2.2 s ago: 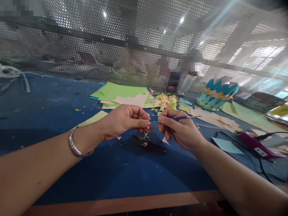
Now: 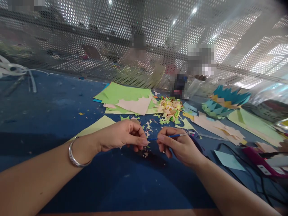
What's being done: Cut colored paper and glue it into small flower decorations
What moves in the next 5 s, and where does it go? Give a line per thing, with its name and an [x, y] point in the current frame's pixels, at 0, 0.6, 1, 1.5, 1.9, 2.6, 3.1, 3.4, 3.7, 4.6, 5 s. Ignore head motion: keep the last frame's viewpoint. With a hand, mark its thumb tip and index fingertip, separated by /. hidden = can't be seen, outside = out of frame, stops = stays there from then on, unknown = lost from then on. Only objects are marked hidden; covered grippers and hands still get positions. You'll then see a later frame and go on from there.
thin blue paintbrush: [168, 137] [171, 135] [171, 133] [172, 132] [171, 133] [179, 127] [178, 127] [179, 129] [182, 130] [187, 138] [186, 141]
small rolled yellow paper strip: [146, 143] [147, 137] [148, 134] [148, 132] [147, 132] [142, 122] [144, 124] [144, 123] [142, 123] [146, 126] [146, 128]
left hand: [152, 144]/[145, 145] [153, 136]/[148, 138] [152, 138]/[149, 135] [151, 135]/[148, 131] [152, 136]/[149, 134] [148, 125]/[146, 125] [150, 126]/[144, 129] [149, 125]/[143, 128] [148, 126]/[141, 127] [151, 130]/[142, 128] [150, 135]/[144, 128]
right hand: [158, 137]/[160, 145] [162, 133]/[163, 140] [162, 131]/[164, 139] [164, 130]/[164, 138] [163, 129]/[164, 138] [172, 123]/[171, 132] [171, 124]/[171, 133] [170, 125]/[170, 133] [169, 129]/[178, 139] [170, 130]/[172, 141] [168, 133]/[172, 144]

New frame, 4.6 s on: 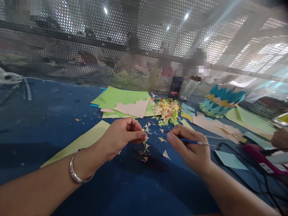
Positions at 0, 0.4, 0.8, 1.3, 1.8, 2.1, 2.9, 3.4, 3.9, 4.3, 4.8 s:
thin blue paintbrush: [185, 140] [185, 143] [183, 139] [168, 128] hidden hidden hidden hidden hidden hidden hidden
small rolled yellow paper strip: [144, 130] [144, 132] [142, 128] [144, 130] [147, 134] [149, 136] [146, 138] [148, 140] [151, 141] stops
left hand: [149, 134]/[140, 131] [149, 139]/[142, 131] [147, 130]/[141, 127] [149, 134]/[143, 130] [150, 138]/[144, 133] [152, 140]/[147, 136] [150, 139]/[143, 133] [151, 143]/[145, 136] [153, 142]/[147, 138] [157, 145]/[148, 139] [156, 149]/[149, 141]
right hand: [168, 133]/[171, 144] [167, 136]/[171, 147] [168, 135]/[180, 146] [160, 137]/[170, 145] [156, 139]/[163, 144] [152, 143]/[150, 143] [148, 140]/[147, 141] [151, 142]/[150, 143] [152, 143]/[153, 144] stops

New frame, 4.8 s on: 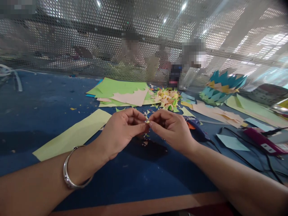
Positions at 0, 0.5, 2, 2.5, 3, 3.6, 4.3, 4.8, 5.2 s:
small green paper flower: hidden hidden hidden hidden hidden [130, 120] [142, 126] [142, 122] [143, 119]
left hand: [154, 127]/[146, 121] [152, 126]/[146, 120] [151, 123]/[144, 128] [154, 125]/[145, 131] unknown

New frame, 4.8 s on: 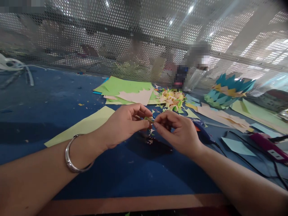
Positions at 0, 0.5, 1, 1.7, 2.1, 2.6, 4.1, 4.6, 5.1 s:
small green paper flower: [150, 119] [151, 117] [152, 118] [153, 119] [153, 121] [154, 121] [156, 124] [153, 125] [154, 128]
left hand: [154, 124]/[153, 120] [155, 121]/[152, 116] [156, 120]/[153, 117] [156, 122]/[154, 118] [156, 125]/[154, 121] [157, 126]/[154, 123] [157, 129]/[153, 121] [151, 128]/[151, 126] [150, 130]/[150, 131]
right hand: [155, 125]/[156, 126] [155, 127]/[155, 124] [154, 127]/[154, 124] [156, 124]/[156, 122] [157, 126]/[156, 124] [158, 126]/[156, 126] [160, 125]/[158, 124] [157, 127]/[154, 126] [159, 130]/[156, 129]

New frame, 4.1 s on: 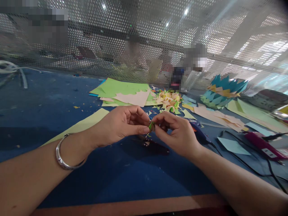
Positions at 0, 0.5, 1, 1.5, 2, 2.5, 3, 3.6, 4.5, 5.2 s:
small green paper flower: [151, 127] [149, 127] [150, 130] [150, 129] [148, 127] [144, 139] [150, 126] [152, 123] [151, 124] [151, 126]
left hand: [152, 132]/[149, 124] [147, 130]/[146, 128] [146, 132]/[146, 133] [149, 130]/[146, 131] [148, 128]/[146, 126] [148, 130]/[147, 133] [142, 118]/[143, 117] [142, 123]/[147, 124] [144, 125]/[148, 124] [148, 126]/[147, 125]
right hand: [156, 127]/[153, 127] [153, 129]/[150, 128] [155, 132]/[152, 131] [154, 131]/[152, 129] [153, 131]/[151, 130] [150, 142]/[144, 137] [154, 131]/[151, 127] [156, 127]/[152, 122] [155, 128]/[152, 124] [154, 130]/[151, 126]

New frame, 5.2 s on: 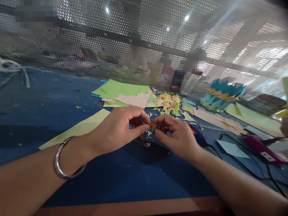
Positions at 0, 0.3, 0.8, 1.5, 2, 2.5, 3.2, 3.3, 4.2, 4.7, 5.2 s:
small green paper flower: [153, 127] [151, 127] [151, 128] [150, 128] [150, 130] [149, 137] [149, 134] [149, 134] [148, 137] [147, 124] [147, 122]
blue glue gun with orange trigger: [197, 133] [197, 133] [197, 133] [197, 133] [197, 133] [197, 133] [197, 133] [197, 133] [197, 133] [197, 133] [194, 128]
left hand: [150, 127]/[150, 126] [145, 126]/[148, 127] [145, 128]/[146, 131] [148, 130]/[146, 130] [144, 131]/[146, 132] [143, 136]/[144, 138] [143, 136]/[144, 136] [144, 136]/[144, 136] [142, 137]/[141, 140] [142, 121]/[141, 124] [143, 120]/[141, 124]
right hand: [156, 131]/[153, 127] [154, 131]/[151, 127] [153, 131]/[150, 129] [153, 132]/[150, 131] [153, 132]/[151, 134] [152, 136]/[151, 142] [152, 135]/[153, 140] [152, 136]/[153, 140] [154, 137]/[150, 141] [189, 129]/[190, 130] [193, 134]/[198, 133]

